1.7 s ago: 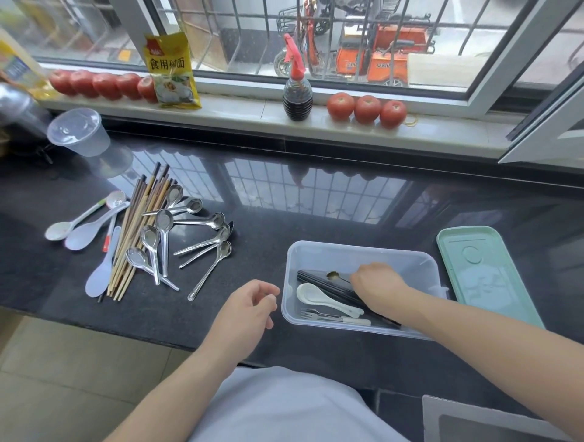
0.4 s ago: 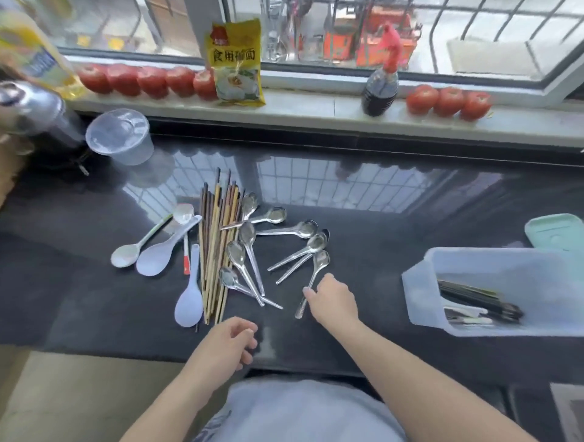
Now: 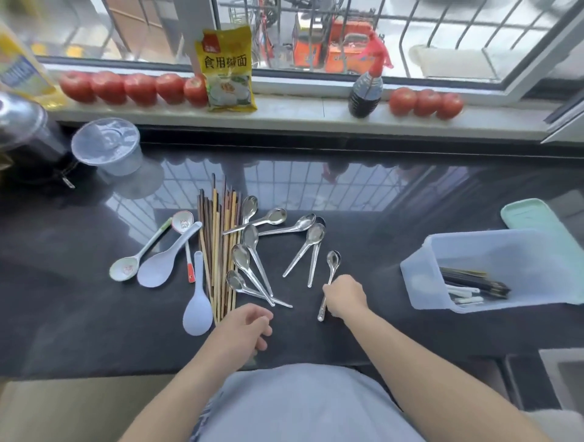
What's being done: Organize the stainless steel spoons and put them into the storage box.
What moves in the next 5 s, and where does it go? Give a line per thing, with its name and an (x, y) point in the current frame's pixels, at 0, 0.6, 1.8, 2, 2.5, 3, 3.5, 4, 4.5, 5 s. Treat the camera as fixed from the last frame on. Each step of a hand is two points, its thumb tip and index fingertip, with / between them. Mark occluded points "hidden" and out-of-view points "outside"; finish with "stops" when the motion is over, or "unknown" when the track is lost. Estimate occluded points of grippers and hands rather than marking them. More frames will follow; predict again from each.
long stainless steel spoon: (328, 284) (272, 299) (252, 304) (236, 317) (192, 343) (226, 329) hidden hidden hidden hidden
stainless steel soup spoon: (252, 274) (252, 274) (248, 291) (235, 304) hidden hidden hidden hidden hidden hidden
stainless steel soup spoon: (256, 293) (256, 293) (256, 293) (256, 293) (257, 291) (248, 285) (234, 293) hidden hidden hidden
stainless steel soup spoon: (257, 258) (257, 258) (257, 258) (257, 258) (257, 258) (257, 258) (257, 258) (255, 255) (255, 272) (237, 272)
bunch of stainless steel spoons: hidden hidden hidden hidden (191, 340) (225, 327) (238, 318) (192, 317) (215, 304) (239, 293)
left hand: (260, 321)/(273, 319) (272, 291)/(291, 302) (253, 286)/(273, 287) (237, 297)/(256, 299) (199, 329)/(202, 332) (229, 309)/(241, 314) (235, 294)/(251, 294) (194, 306)/(205, 310) (222, 300)/(233, 299) (240, 271)/(253, 274)
right hand: (327, 291)/(330, 295) (278, 311)/(280, 329) (259, 315)/(266, 322) (251, 325)/(259, 342) (279, 303)/(283, 302) (269, 313)/(273, 313) (253, 331)/(250, 329) (265, 276)/(276, 271) (267, 289)/(271, 292) (248, 292)/(253, 295)

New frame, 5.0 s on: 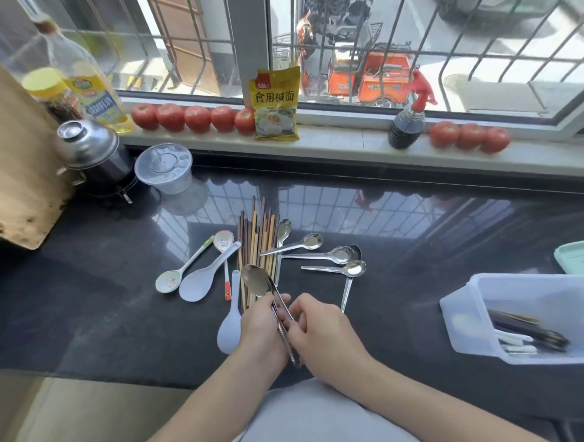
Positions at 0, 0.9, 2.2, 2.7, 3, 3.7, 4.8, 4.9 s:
stainless steel soup spoon: (349, 285) (349, 279) (289, 311) hidden hidden hidden hidden hidden
stainless steel soup spoon: (336, 269) (336, 269) (336, 269) (333, 269) (310, 301) hidden hidden hidden
stainless steel soup spoon: (322, 256) (322, 256) (322, 256) (322, 256) (322, 256) (324, 254) (316, 286) (309, 292)
bunch of stainless steel spoons: (276, 317) (254, 319) (288, 320) (266, 315) (286, 304) (275, 320) (296, 304) (300, 305)
left hand: (278, 295)/(291, 299) (254, 310)/(263, 316) (289, 305)/(306, 318) (267, 306)/(282, 317) (281, 303)/(270, 329) (272, 326)/(276, 346) (285, 302)/(283, 316) (290, 306)/(298, 316)
right hand: (288, 318)/(292, 321) (333, 298)/(339, 307) (298, 332)/(306, 344) (360, 272)/(357, 275) (340, 278)/(337, 285) (344, 266)/(348, 269) (338, 286)/(337, 289) (324, 291)/(322, 296)

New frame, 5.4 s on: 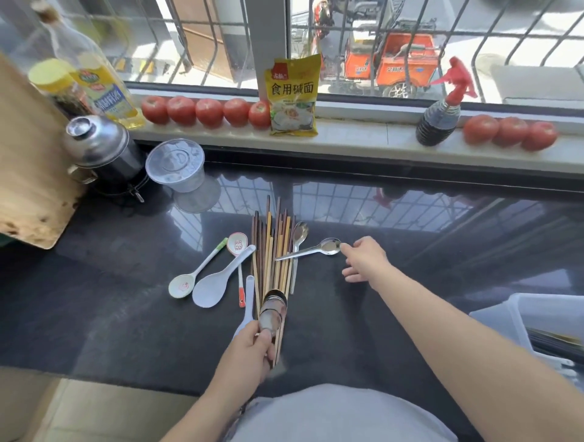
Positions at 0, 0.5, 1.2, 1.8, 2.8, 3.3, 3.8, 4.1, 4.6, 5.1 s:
stainless steel soup spoon: (312, 251) (349, 261) (337, 329) (326, 324) hidden hidden hidden hidden hidden hidden
stainless steel soup spoon: (297, 252) (297, 252) (297, 252) (297, 252) (323, 300) (411, 340) hidden hidden hidden hidden
bunch of stainless steel spoons: (269, 321) (274, 318) (322, 321) (315, 338) (306, 303) (390, 354) (520, 389) (580, 379) (525, 369) (521, 377)
slender golden spoon: (555, 334) (555, 334) (555, 334) (555, 334) (555, 334) (555, 334) (555, 334) (555, 334) (544, 329) (547, 332)
left hand: (266, 330)/(267, 350) (266, 323)/(275, 337) (317, 324)/(326, 341) (305, 346)/(319, 356) (295, 304)/(307, 309) (377, 356)/(373, 379) (523, 375)/(544, 389) outside (523, 334)/(531, 339) (521, 342)/(525, 345)
right hand: (341, 246)/(351, 246) (382, 259)/(382, 267) (361, 318)/(366, 331) (338, 316)/(339, 328) (352, 274)/(351, 281) (418, 334)/(419, 346) outside/(570, 365) outside (577, 332)/(557, 331) (574, 334)/(561, 337)

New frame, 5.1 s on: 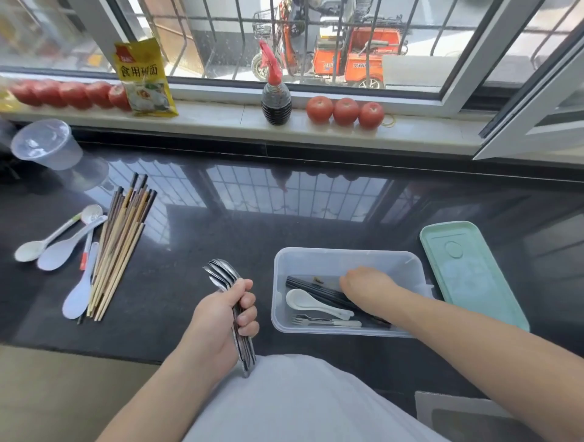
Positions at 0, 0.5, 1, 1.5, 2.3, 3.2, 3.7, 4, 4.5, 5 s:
bunch of stainless steel spoons: (235, 310) (232, 311) (241, 307) (231, 314) (279, 296) (223, 276) (253, 295) (281, 294) (229, 272) (247, 286)
stainless steel soup spoon: hidden hidden hidden hidden (298, 266) (358, 278) (349, 285) (349, 285) (349, 285) hidden
stainless steel soup spoon: hidden hidden hidden hidden hidden hidden hidden (308, 274) (369, 286) (335, 285)
left hand: (246, 281)/(251, 284) (242, 282)/(249, 284) (251, 278)/(257, 279) (241, 285)/(248, 285) (302, 291)/(312, 298) (244, 269)/(249, 289) (269, 291)/(279, 285) (301, 305)/(308, 298) (248, 271)/(251, 278) (266, 285)/(268, 302)
right hand: (365, 290)/(359, 293) (360, 289)/(357, 292) (374, 294)/(374, 304) (364, 286)/(355, 290) (303, 264)/(296, 258) (389, 268)/(390, 267) (379, 292)/(383, 302) (309, 278)/(312, 267) (386, 295)/(391, 275) (360, 295)/(369, 295)

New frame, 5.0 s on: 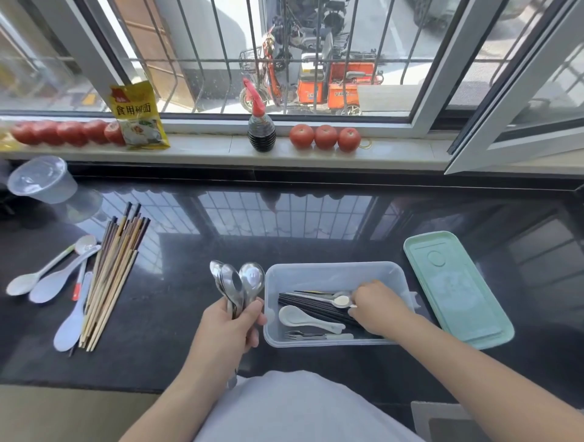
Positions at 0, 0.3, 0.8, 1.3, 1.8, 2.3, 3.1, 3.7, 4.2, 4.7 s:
bunch of stainless steel spoons: (238, 303) (252, 302) (253, 306) (258, 305) (254, 307) (266, 306) (250, 306) (269, 305) (251, 308) (270, 305)
stainless steel soup spoon: hidden hidden hidden hidden hidden (302, 312) (331, 301) (333, 301) (336, 301) hidden
left hand: (257, 300)/(259, 316) (265, 297)/(275, 305) (266, 305)/(276, 311) (268, 310)/(281, 308) (264, 310)/(275, 308) (290, 325)/(289, 329) (270, 305)/(272, 327) (281, 310)/(291, 312) (263, 310)/(273, 315) (290, 320)/(296, 324)
right hand: (350, 307)/(358, 306) (355, 300)/(345, 300) (374, 309)/(368, 312) (368, 307)/(362, 303) (373, 307)/(370, 309) (303, 283)/(304, 300) (370, 300)/(355, 305) (335, 286)/(325, 291) (376, 313)/(370, 314) (305, 293)/(306, 300)

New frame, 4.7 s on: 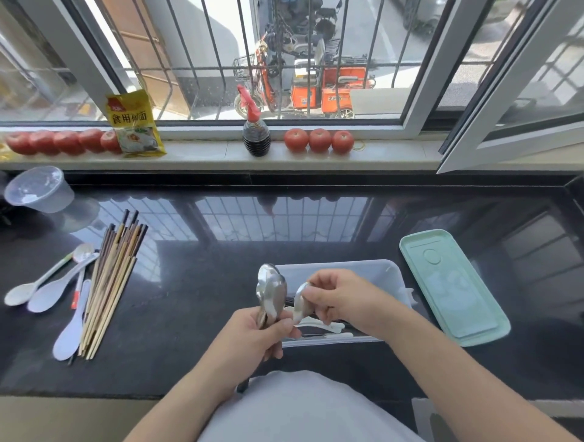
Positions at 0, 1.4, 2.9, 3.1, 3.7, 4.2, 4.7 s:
bunch of stainless steel spoons: (269, 305) (245, 305) (271, 312) (268, 313) (262, 318) (255, 308) (240, 295)
stainless steel soup spoon: (299, 310) (329, 296) hidden hidden hidden hidden hidden
stainless steel soup spoon: hidden hidden hidden hidden (288, 322) (281, 328) (317, 305)
left hand: (289, 319)/(295, 323) (267, 307)/(270, 320) (289, 337)/(287, 331) (290, 328)/(293, 320) (271, 337)/(283, 339) (267, 318)/(278, 304) (252, 300)/(253, 298)
right hand: (303, 292)/(304, 299) (366, 294)/(367, 301) (286, 300)/(295, 297) (293, 304)/(293, 302) (277, 303)/(292, 307) (297, 297)/(302, 298) (365, 298)/(345, 309)

